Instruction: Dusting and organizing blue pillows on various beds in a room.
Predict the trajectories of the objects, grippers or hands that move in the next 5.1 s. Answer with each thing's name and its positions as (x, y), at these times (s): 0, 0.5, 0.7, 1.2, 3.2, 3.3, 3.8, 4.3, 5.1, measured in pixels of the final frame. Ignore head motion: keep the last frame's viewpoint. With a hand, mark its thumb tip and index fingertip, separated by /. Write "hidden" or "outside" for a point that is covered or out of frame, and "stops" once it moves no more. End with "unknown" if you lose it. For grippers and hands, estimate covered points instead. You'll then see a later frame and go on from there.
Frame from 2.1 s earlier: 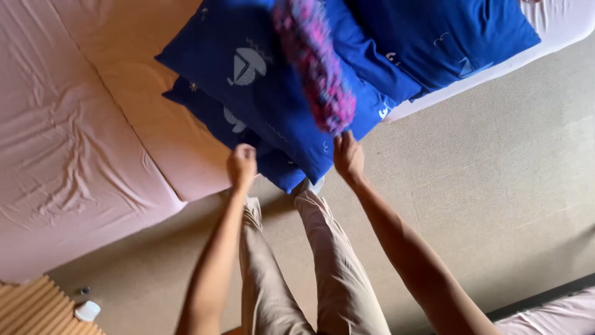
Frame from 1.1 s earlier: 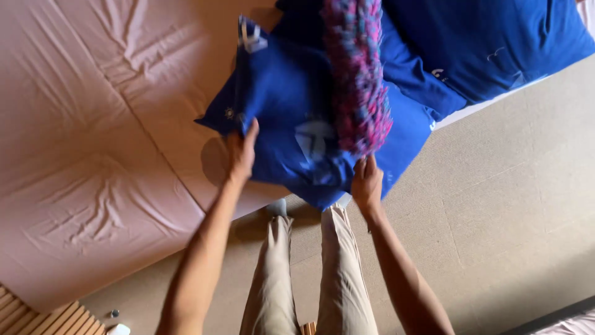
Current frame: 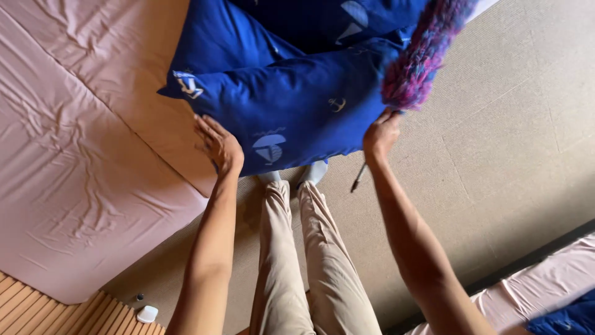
pink and purple fluffy duster: (423, 56) (409, 77) (314, 78) (394, 97) (391, 76) (401, 84) (391, 93) (304, 83) (321, 69)
blue nautical-print pillow: (293, 107) (295, 107) (294, 111) (285, 123) (318, 136) (322, 138) (345, 146) (280, 119) (258, 121)
left hand: (221, 134)/(206, 117) (278, 127)/(267, 98) (303, 114)/(294, 86) (307, 114)/(288, 81) (271, 120)/(249, 99) (275, 114)/(251, 93) (297, 116)/(288, 122) (213, 137)/(211, 137) (249, 137)/(238, 123)
right hand: (385, 110)/(385, 111) (396, 133)/(392, 135) (342, 146)/(347, 150) (389, 164)/(380, 163) (382, 134)/(382, 139) (392, 136)/(390, 140) (380, 161)/(374, 161) (323, 146)/(328, 147) (328, 136)/(328, 134)

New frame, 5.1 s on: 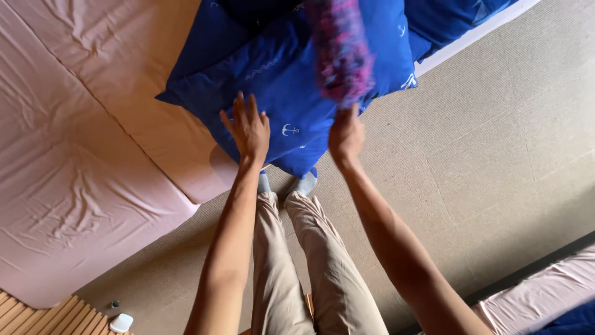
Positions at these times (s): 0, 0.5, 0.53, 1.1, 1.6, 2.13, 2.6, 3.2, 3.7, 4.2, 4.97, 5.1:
pink and purple fluffy duster: (339, 45) (347, 40) (315, 44) (311, 43) (275, 60) (440, 56) (424, 83) (324, 52) (290, 69) (365, 62) (256, 91) (263, 87)
blue nautical-print pillow: (293, 79) (293, 79) (293, 79) (293, 79) (293, 79) (293, 79) (293, 79) (293, 79) (309, 108) (333, 85) (331, 47) (320, 41)
left hand: (263, 112)/(253, 97) (279, 122)/(254, 80) (282, 122)/(258, 79) (256, 129)/(229, 108) (230, 160)/(219, 154) (259, 142)/(248, 129) (271, 129)/(263, 111) (269, 96)/(252, 78) (285, 100)/(254, 64) (283, 94)/(264, 88) (270, 126)/(267, 124) (273, 117)/(260, 95)
right hand: (341, 113)/(341, 110) (336, 102)/(341, 100) (321, 110)/(326, 108) (313, 110)/(315, 110) (304, 128)/(303, 130) (403, 86)/(401, 81) (394, 122)/(402, 120) (348, 116)/(349, 117) (350, 124)/(352, 119) (357, 125)/(349, 125) (308, 144)/(313, 141) (320, 132)/(322, 128)

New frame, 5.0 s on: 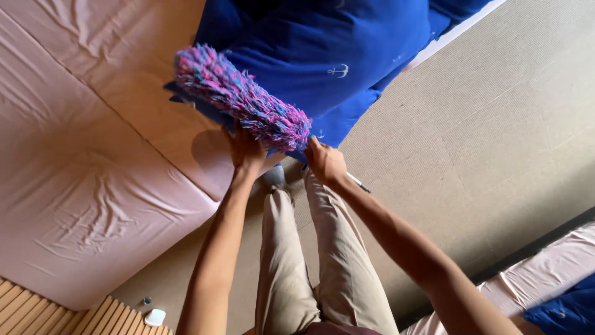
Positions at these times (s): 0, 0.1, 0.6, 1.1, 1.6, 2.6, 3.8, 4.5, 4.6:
pink and purple fluffy duster: (246, 100) (254, 95) (241, 76) (267, 61) (335, 53) (337, 62) (195, 102) (366, 41) (295, 24)
blue nautical-print pillow: (311, 61) (298, 55) (298, 55) (298, 55) (298, 55) (298, 55) (298, 55) (298, 55) (308, 61)
left hand: (263, 137)/(261, 134) (266, 126)/(250, 105) (262, 126)/(243, 98) (220, 122)/(191, 110) (206, 142)/(182, 134) (226, 145)/(213, 135) (214, 149)/(202, 143) (292, 13)/outside (284, 15)/outside
right hand: (305, 151)/(310, 147) (317, 136)/(319, 132) (318, 117)/(317, 105) (307, 130)/(304, 130) (330, 117)/(322, 125) (329, 118)/(326, 121) (263, 138)/(261, 138) (352, 102)/(347, 102) (331, 109)/(328, 111)

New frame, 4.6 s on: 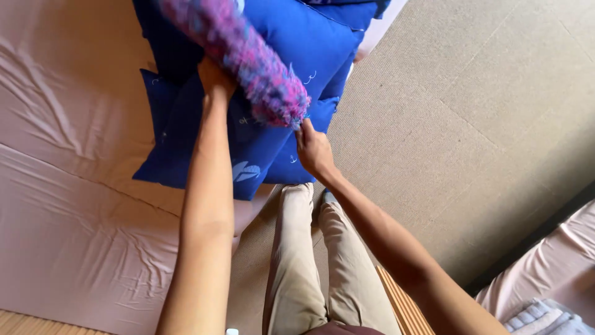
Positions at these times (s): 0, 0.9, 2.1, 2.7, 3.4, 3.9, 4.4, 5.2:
pink and purple fluffy duster: (246, 61) (262, 59) (558, 287) outside outside outside outside outside
blue nautical-print pillow: (256, 93) (260, 116) outside outside outside outside outside outside
left hand: (236, 55)/(218, 35) (165, 100)/(165, 92) outside (589, 61)/(592, 74) (581, 119)/(566, 123) (589, 87)/(552, 77) outside outside
right hand: (302, 125)/(301, 127) (326, 173)/(331, 159) (518, 271)/(493, 262) outside outside (585, 204)/(574, 202) outside/(592, 204) outside

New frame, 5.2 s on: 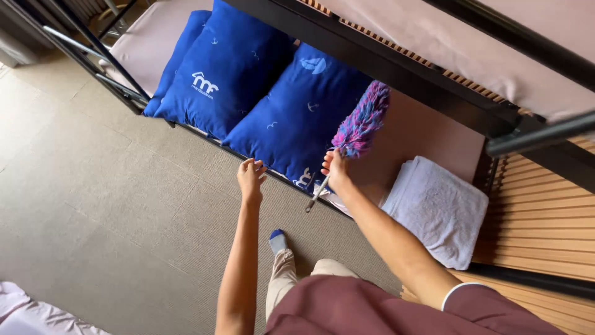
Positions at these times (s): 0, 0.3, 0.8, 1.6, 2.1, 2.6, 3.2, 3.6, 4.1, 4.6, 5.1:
pink and purple fluffy duster: (361, 123) (339, 147) (249, 228) outside outside outside outside outside outside outside outside
left hand: (254, 163)/(253, 159) (251, 217)/(252, 207) outside outside outside outside outside outside outside outside outside
right hand: (339, 147)/(329, 153) (324, 180)/(315, 187) (248, 277)/(249, 280) outside outside outside outside outside outside outside outside

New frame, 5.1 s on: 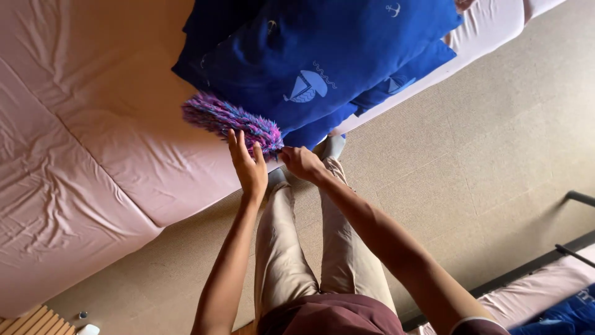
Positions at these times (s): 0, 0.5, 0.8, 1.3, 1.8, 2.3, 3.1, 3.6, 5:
pink and purple fluffy duster: (236, 125) (294, 33) (355, 9) (373, 10) (410, 29) (370, 35) (291, 53) (426, 52) (292, 79)
blue nautical-print pillow: (321, 56) (321, 56) (321, 56) (321, 56) (326, 44) (343, 53) (355, 93) (354, 91) (372, 79)
left hand: (257, 144)/(241, 130) (268, 129)/(258, 113) (269, 97)/(256, 74) (288, 108)/(271, 82) (270, 86)/(256, 70) (308, 26)/(282, 15) (282, 97)/(252, 91) (287, 92)/(266, 59) (289, 105)/(263, 88)
right hand: (280, 153)/(284, 157) (321, 102)/(319, 109) (363, 82)/(355, 85) (371, 76)/(369, 70) (386, 102)/(379, 101) (357, 113)/(349, 116) (324, 127)/(324, 121) (394, 104)/(393, 100) (350, 133)/(350, 130)

